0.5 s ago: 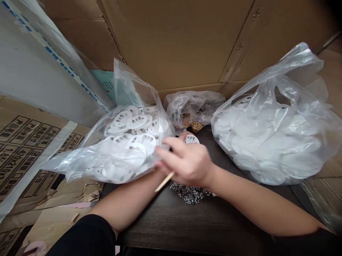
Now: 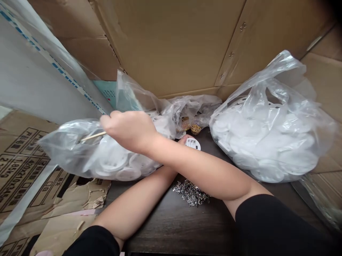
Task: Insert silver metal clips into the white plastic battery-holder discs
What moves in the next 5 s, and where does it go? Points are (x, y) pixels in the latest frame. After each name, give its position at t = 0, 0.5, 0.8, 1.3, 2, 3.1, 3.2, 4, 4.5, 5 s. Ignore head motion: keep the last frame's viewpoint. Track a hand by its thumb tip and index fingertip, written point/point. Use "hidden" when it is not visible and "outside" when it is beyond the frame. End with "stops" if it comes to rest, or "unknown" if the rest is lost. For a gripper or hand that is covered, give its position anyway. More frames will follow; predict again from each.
thin wooden stick: (95, 136) (240, 98) (220, 123) (218, 125) (214, 127) (213, 131) (214, 130) (220, 127) (220, 129) (218, 129)
clear plastic bag of white discs: (118, 148) (124, 143) stops
left hand: (189, 139)/(192, 142) (188, 134)/(197, 143) (190, 136)/(198, 142) (191, 137)/(198, 143) stops
right hand: (116, 123)/(115, 130) (224, 89)/(196, 124) (227, 110)/(212, 131) (209, 117)/(212, 133) (202, 122)/(207, 137) (201, 124)/(206, 140) (201, 123)/(205, 140) (209, 120)/(211, 136) (207, 121)/(210, 137) (204, 123)/(209, 138)

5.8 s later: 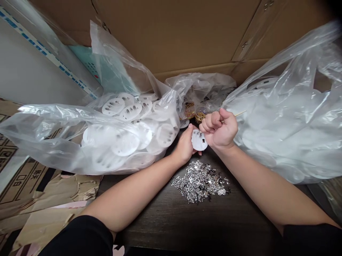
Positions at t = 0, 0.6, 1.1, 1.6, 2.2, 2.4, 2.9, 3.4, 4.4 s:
thin wooden stick: (236, 116) (228, 118) (234, 103) (220, 127) (218, 127) (215, 129) (207, 129) (208, 128) (168, 195)
left hand: (194, 122)/(200, 135) (193, 122)/(201, 137) (193, 122)/(202, 130) (192, 123)/(200, 126) (194, 123)/(202, 127) (195, 124)/(202, 128) (197, 125)/(202, 129) (200, 126)/(204, 129) (189, 119)/(199, 127)
right hand: (220, 107)/(221, 127) (210, 110)/(213, 129) (220, 93)/(221, 115) (202, 127)/(202, 134) (199, 130)/(198, 133) (200, 130)/(199, 133) (201, 132)/(206, 139) (202, 132)/(201, 138) (171, 184)/(177, 185)

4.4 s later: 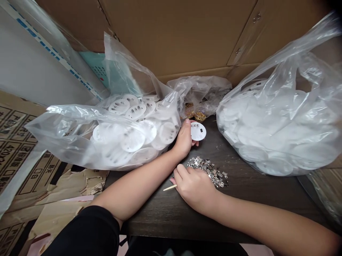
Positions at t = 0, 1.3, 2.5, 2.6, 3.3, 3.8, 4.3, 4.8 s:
white plastic battery-holder disc: (197, 132) (201, 134) (199, 137) (199, 138) (201, 141) stops
thin wooden stick: (170, 188) (223, 177) (227, 135) (228, 136) (226, 141) (221, 142) (218, 143) (216, 143)
small silver metal clip: hidden (200, 152) (207, 129) (208, 130) (204, 133) (202, 134) stops
left hand: (189, 118)/(198, 125) (202, 124)/(205, 127) (190, 118)/(202, 131) (189, 119)/(202, 132) (194, 121)/(203, 135) stops
right hand: (173, 178)/(178, 179) (201, 157)/(200, 152) (208, 130)/(205, 128) (209, 129)/(207, 127) (207, 134)/(205, 132) (205, 137)/(203, 134) stops

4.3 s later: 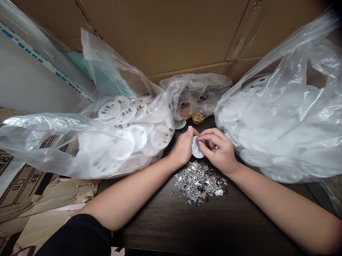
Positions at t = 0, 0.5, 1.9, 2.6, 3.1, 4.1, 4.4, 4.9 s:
white plastic battery-holder disc: (198, 147) (198, 147) (197, 143) (197, 143) (197, 142) (201, 138) (202, 140) (203, 145)
thin wooden stick: (216, 148) (214, 148) (225, 117) (223, 119) (221, 118) (216, 127) (212, 129) (205, 130)
left hand: (191, 126)/(199, 141) (192, 125)/(199, 141) (190, 127)/(194, 136) (192, 130)/(193, 138) (192, 127)/(197, 135) (194, 124)/(198, 134) (197, 127)/(199, 139) (199, 130)/(199, 143)
right hand: (200, 142)/(198, 140) (199, 143)/(198, 140) (212, 107)/(215, 130) (203, 115)/(210, 133) (214, 103)/(216, 127) (199, 129)/(198, 131) (200, 131)/(201, 135) (199, 133)/(206, 139)

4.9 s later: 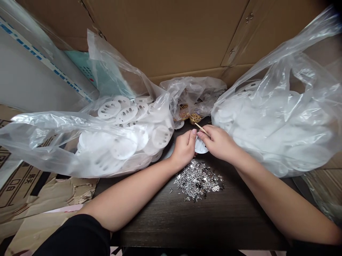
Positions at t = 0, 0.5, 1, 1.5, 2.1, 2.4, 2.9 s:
white plastic battery-holder disc: (201, 144) (201, 142) (200, 136) (199, 138) (197, 135) (192, 136) (190, 135)
thin wooden stick: (202, 129) (204, 127) (219, 120) (217, 120) (214, 156) (210, 160) (205, 156)
left hand: (198, 130)/(197, 142) (194, 128)/(194, 141) (184, 126)/(194, 141) (182, 128)/(193, 143) (192, 135)/(199, 126) (185, 133)/(193, 124) (187, 130)/(192, 127)
right hand: (197, 133)/(204, 139) (197, 130)/(199, 136) (202, 125)/(198, 125) (200, 127)/(195, 128) (205, 138)/(201, 135) (200, 143)/(199, 140) (197, 142)/(193, 137)

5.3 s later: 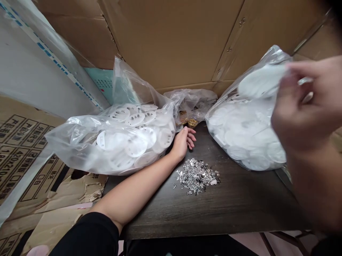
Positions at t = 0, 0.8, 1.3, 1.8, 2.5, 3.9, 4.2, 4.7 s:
thin wooden stick: hidden (207, 149) (203, 147) (210, 137) (218, 139) (218, 139) (217, 140) (214, 149)
white plastic battery-holder disc: hidden (192, 133) (191, 132) (191, 132) (192, 133) (197, 136) (196, 137) (197, 145)
small silver metal clip: hidden hidden hidden (196, 144) (199, 138) (201, 133) (201, 134) (197, 140)
left hand: (187, 126)/(194, 133) (193, 133)/(191, 129) (191, 129)/(190, 128) (184, 124)/(188, 127) (185, 125)/(191, 129) (198, 131)/(200, 129) (192, 128)/(200, 134) (191, 127)/(199, 136)

